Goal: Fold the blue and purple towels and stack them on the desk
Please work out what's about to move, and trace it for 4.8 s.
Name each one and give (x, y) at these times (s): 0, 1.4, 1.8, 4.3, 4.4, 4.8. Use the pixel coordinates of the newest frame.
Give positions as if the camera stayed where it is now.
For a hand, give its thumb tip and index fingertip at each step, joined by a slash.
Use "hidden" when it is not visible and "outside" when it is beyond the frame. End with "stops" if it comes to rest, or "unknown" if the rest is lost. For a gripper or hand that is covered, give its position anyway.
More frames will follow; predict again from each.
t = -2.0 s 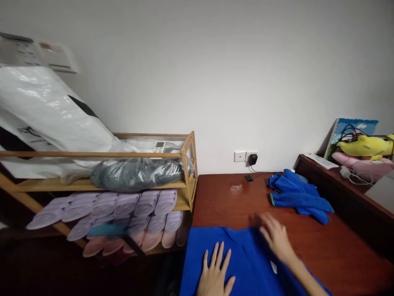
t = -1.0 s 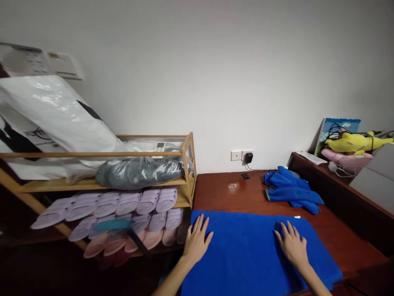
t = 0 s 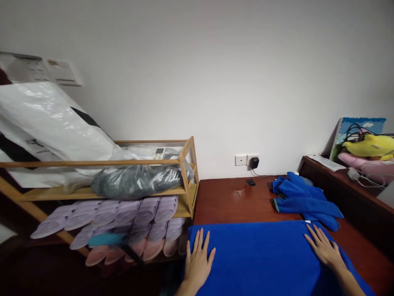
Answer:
plain blue towel: (262, 261) (268, 283) (269, 284) (265, 264) (266, 263) (273, 289)
left hand: (212, 247)/(208, 230) outside/(208, 280) outside/(208, 281) (260, 228)/(258, 217) (261, 228)/(257, 219) (250, 217)/(245, 217)
right hand: (307, 239)/(308, 227) outside/(332, 280) (329, 293)/(329, 271) unknown

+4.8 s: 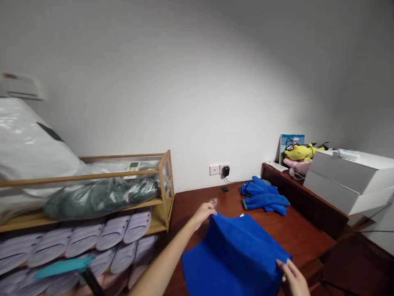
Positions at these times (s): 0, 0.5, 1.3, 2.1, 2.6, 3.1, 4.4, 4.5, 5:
plain blue towel: (237, 257) (213, 267) (198, 253) (179, 264) (193, 287) outside (203, 283) (203, 278) (204, 263)
left hand: (220, 210)/(217, 212) (166, 214)/(173, 200) (146, 209)/(152, 201) (136, 223)/(142, 215) (126, 241)/(131, 232) (133, 245)/(136, 242) (167, 245)/(164, 241) (172, 239)/(169, 236) (178, 230)/(176, 234)
right hand: (277, 253)/(279, 262) (267, 203)/(266, 201) (254, 202)/(254, 195) (237, 232)/(240, 234) (259, 222)/(255, 216) (263, 233)/(265, 233) (241, 235)/(244, 232) (238, 232)/(241, 230) (232, 228)/(232, 232)

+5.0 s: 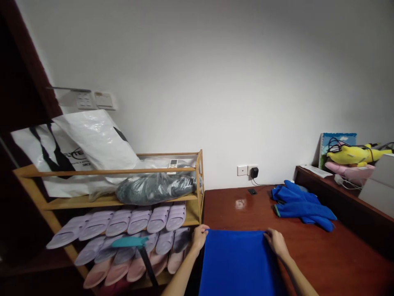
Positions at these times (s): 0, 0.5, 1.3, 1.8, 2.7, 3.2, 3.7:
plain blue towel: (238, 263) (237, 256) (237, 257) (238, 260) (240, 258) (241, 271) (244, 275)
left hand: (211, 225)/(210, 229) (212, 224)/(210, 224) (221, 232)/(221, 219) (235, 260)/(230, 239) (234, 292)/(235, 264) outside/(233, 283) outside/(228, 290)
right hand: (266, 233)/(265, 237) (265, 234)/(264, 234) (251, 232)/(251, 223) (244, 256)/(252, 239) (241, 276)/(243, 255) outside/(255, 274) (255, 293)/(256, 267)

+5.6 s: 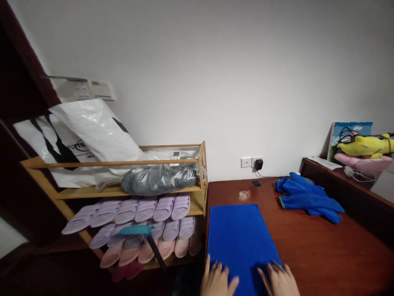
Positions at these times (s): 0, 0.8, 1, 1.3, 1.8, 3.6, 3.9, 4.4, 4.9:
plain blue towel: (240, 243) (235, 240) (235, 239) (239, 236) (236, 234) (237, 223) (233, 208) (232, 202) (233, 200)
left hand: (234, 275)/(232, 265) (224, 213)/(224, 204) (225, 214)/(223, 205) (225, 214)/(222, 204) (226, 215)/(223, 204) (228, 262)/(230, 240) (228, 238)/(227, 222) (232, 235)/(230, 219) (232, 244)/(233, 226)
right hand: (257, 273)/(259, 263) (232, 217)/(234, 206) (234, 213)/(237, 206) (253, 210)/(259, 203) (244, 235)/(247, 220) (250, 268)/(249, 250) (246, 243)/(245, 228) (250, 235)/(248, 224) (272, 206)/(275, 205)

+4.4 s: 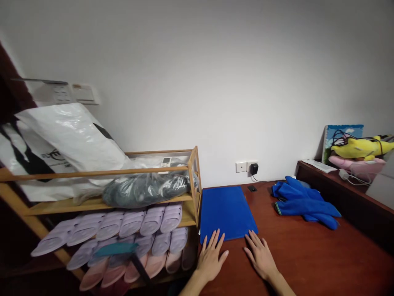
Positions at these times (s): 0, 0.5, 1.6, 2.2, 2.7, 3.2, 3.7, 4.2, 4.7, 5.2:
blue towel with green trim: (305, 208) (305, 208) (304, 216) (263, 267) (227, 271) (237, 291) outside outside outside outside
rolled blue towel with white tag: hidden hidden hidden (284, 220) (294, 219) stops
left hand: (226, 248)/(224, 230) (226, 259)/(227, 238) (240, 274)/(242, 250) (254, 258)/(253, 249) (221, 257)/(225, 259) (249, 264)/(233, 247) (220, 262)/(216, 249) outside/(232, 288) outside outside/(222, 294)
right hand: (245, 248)/(244, 234) (268, 213)/(271, 211) (309, 217)/(304, 210) (290, 247)/(282, 235) (285, 243)/(282, 237) outside/(244, 266) (248, 278)/(246, 258) outside/(242, 295) outside outside

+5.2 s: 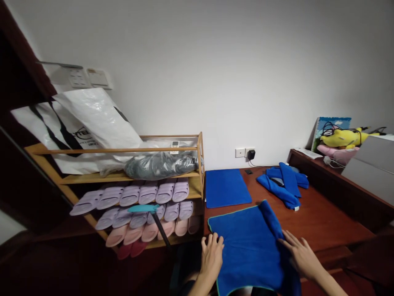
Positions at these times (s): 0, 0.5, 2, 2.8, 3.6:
blue towel with green trim: (252, 248) (250, 243) (258, 245) (257, 240) (255, 237)
left hand: (220, 244)/(222, 238) (238, 251)/(240, 234) (227, 250)/(227, 234) (214, 227)/(216, 216) (208, 212)/(206, 215)
right hand: (296, 257)/(279, 240) (247, 256)/(244, 237) (290, 210)/(290, 206) (288, 203)/(290, 199) (300, 210)/(299, 210)

